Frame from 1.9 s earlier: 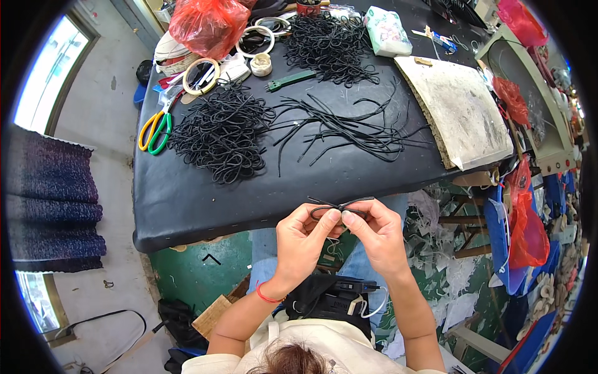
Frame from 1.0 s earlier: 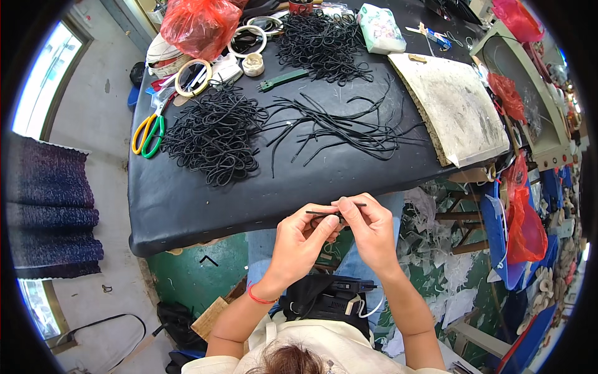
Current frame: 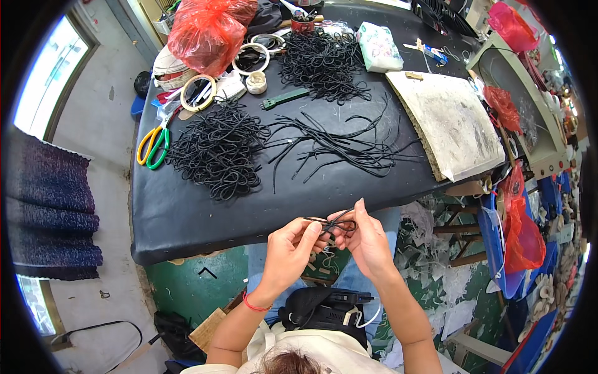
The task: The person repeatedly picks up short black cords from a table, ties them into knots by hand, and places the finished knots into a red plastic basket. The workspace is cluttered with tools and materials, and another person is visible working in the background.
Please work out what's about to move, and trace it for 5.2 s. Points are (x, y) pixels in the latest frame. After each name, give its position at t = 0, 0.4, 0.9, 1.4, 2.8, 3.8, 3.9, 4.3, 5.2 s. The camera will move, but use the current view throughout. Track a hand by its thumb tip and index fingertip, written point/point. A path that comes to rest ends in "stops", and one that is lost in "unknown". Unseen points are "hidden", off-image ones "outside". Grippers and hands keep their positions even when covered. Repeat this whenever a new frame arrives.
short black cord: (331, 223) (327, 223) (226, 179) hidden hidden hidden hidden hidden hidden
short black cord: hidden hidden hidden (355, 118) (320, 206) (326, 218) (322, 214) (336, 223) (323, 216)
left hand: (317, 223)/(325, 225) (304, 213)/(320, 216) (236, 170)/(231, 169) (273, 166)/(270, 142) (317, 210)/(323, 209) (321, 223)/(326, 223) (319, 220)/(324, 223) (322, 225)/(330, 218) (315, 219)/(321, 210)
right hand: (362, 201)/(332, 219) (364, 202)/(329, 219) (350, 174)/(350, 170) (360, 127)/(362, 122) (342, 202)/(345, 198) (336, 220)/(339, 211) (345, 219)/(347, 211) (342, 217)/(342, 213) (327, 241)/(321, 230)

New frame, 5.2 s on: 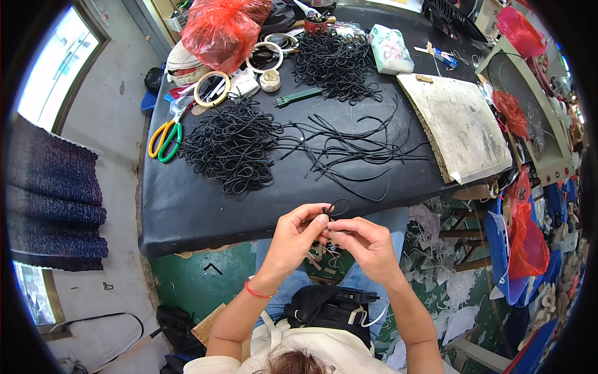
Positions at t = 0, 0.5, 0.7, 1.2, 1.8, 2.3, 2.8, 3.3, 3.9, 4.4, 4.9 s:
short black cord: (333, 213) (336, 217) (335, 216) (338, 212) (339, 229) (342, 233) (349, 232) (348, 232) (345, 235) (340, 229) (335, 214)
left hand: (325, 216)/(331, 207) (329, 220)/(333, 211) (328, 218)/(331, 209) (331, 220)/(333, 209) (338, 237)/(340, 225) (344, 242)/(345, 238) (347, 244)/(348, 240) (348, 248)/(346, 240) (345, 242)/(348, 241) (336, 233)/(339, 236) (331, 217)/(340, 212)
right hand: (336, 238)/(330, 227) (336, 235)/(331, 227) (337, 226)/(336, 224) (337, 218)/(352, 213) (343, 218)/(345, 219) (351, 210)/(352, 217) (358, 210)/(353, 221) (351, 220)/(351, 227) (347, 219)/(353, 236) (348, 236)/(343, 230) (367, 222)/(371, 212)

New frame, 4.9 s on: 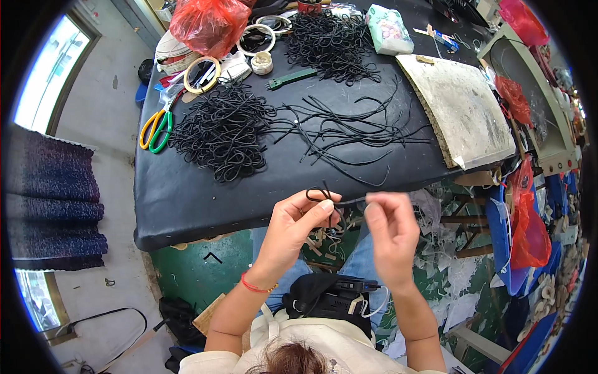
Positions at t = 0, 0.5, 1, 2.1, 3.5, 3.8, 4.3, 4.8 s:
short black cord: (332, 201) (335, 209) (337, 205) (333, 206) (331, 207) (325, 204) (310, 201) (267, 169)
left hand: (328, 205)/(337, 199) (334, 216)/(336, 222) (333, 210)/(338, 212) (324, 209)/(324, 209) (328, 223)/(331, 203) (320, 210)/(322, 201) (307, 201)/(307, 197) (265, 165)/(248, 145)
right hand: (366, 209)/(371, 199) (349, 200)/(343, 202) (360, 186)/(346, 191) (336, 212)/(336, 206) (368, 185)/(333, 198) (344, 199)/(330, 202) (319, 206)/(318, 202) (349, 115)/(352, 117)

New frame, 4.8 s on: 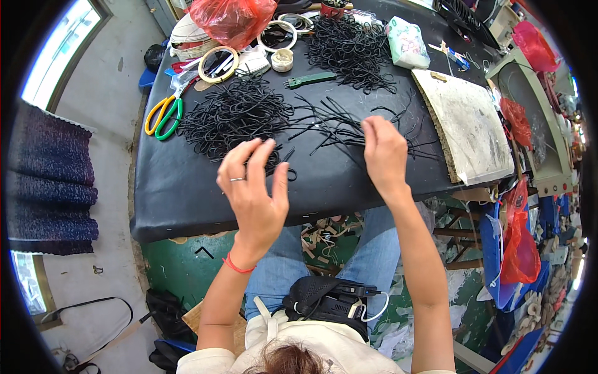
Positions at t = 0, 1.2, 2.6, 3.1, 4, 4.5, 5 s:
short black cord: (361, 129) (353, 196) (357, 216) (362, 213) (356, 213) (359, 207) (350, 214)
left hand: (283, 164)/(270, 141) (339, 202)/(344, 193) (347, 215)/(346, 220) (353, 223)/(357, 214) (349, 218)/(352, 207) (354, 217)/(353, 204) (353, 228)/(345, 205)
right hand: (367, 123)/(369, 125) (354, 219)/(356, 213) (369, 225)/(373, 216) (369, 220)/(369, 216) (360, 227)/(358, 223) (361, 221)/(363, 223) (359, 217)/(359, 213)

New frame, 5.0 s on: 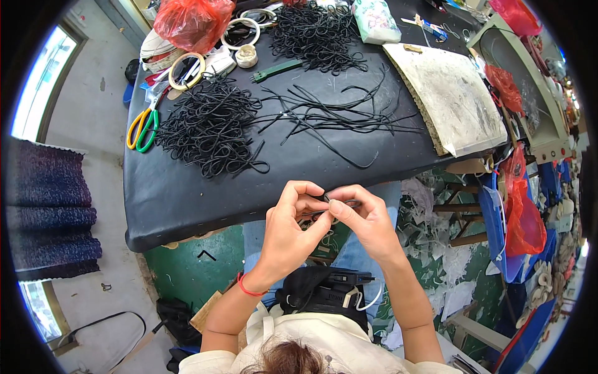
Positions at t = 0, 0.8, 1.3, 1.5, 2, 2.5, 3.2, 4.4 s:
short black cord: (326, 199) (336, 219) (342, 219) (344, 219) (336, 210) (333, 203) (215, 153) hidden
short black cord: (339, 155) (339, 155) (339, 155) (339, 155) (339, 155) (339, 155) (331, 146) (318, 181)
left hand: (330, 214)/(319, 191) (332, 225)/(331, 216) (336, 227)/(343, 223) (339, 230)/(345, 226) (328, 215)/(332, 207) (312, 193)/(329, 198) (230, 152)/(216, 142) (315, 184)/(324, 182)
right hand: (334, 201)/(336, 197) (353, 193)/(346, 213) (351, 196)/(358, 220) (350, 190)/(358, 215) (345, 190)/(344, 211) (356, 184)/(341, 205) (327, 147)/(332, 140) (336, 197)/(335, 183)

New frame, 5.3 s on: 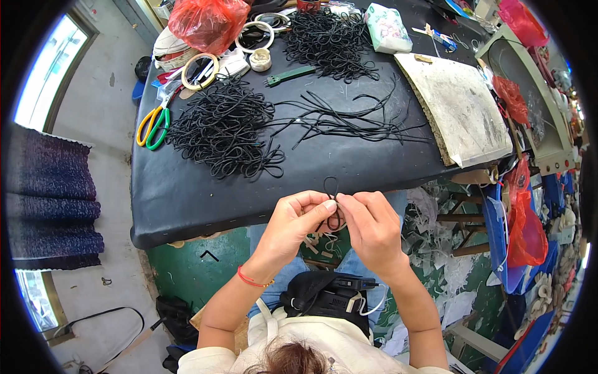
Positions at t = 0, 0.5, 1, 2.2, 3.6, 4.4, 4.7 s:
short black cord: (333, 201) (348, 204) (343, 205) hidden (349, 226) (345, 227) (345, 229)
left hand: (328, 201)/(335, 205) (334, 213)/(343, 197) (333, 209)/(339, 200) (334, 223)/(336, 211) (339, 229)/(346, 231) (343, 235)/(342, 232) (343, 240)/(338, 240)
right hand: (347, 211)/(346, 196) (357, 200)/(356, 195) (349, 229)/(338, 218) (340, 204)/(341, 207) (353, 212)/(357, 224) (360, 218)/(353, 226) (353, 222)/(356, 235)

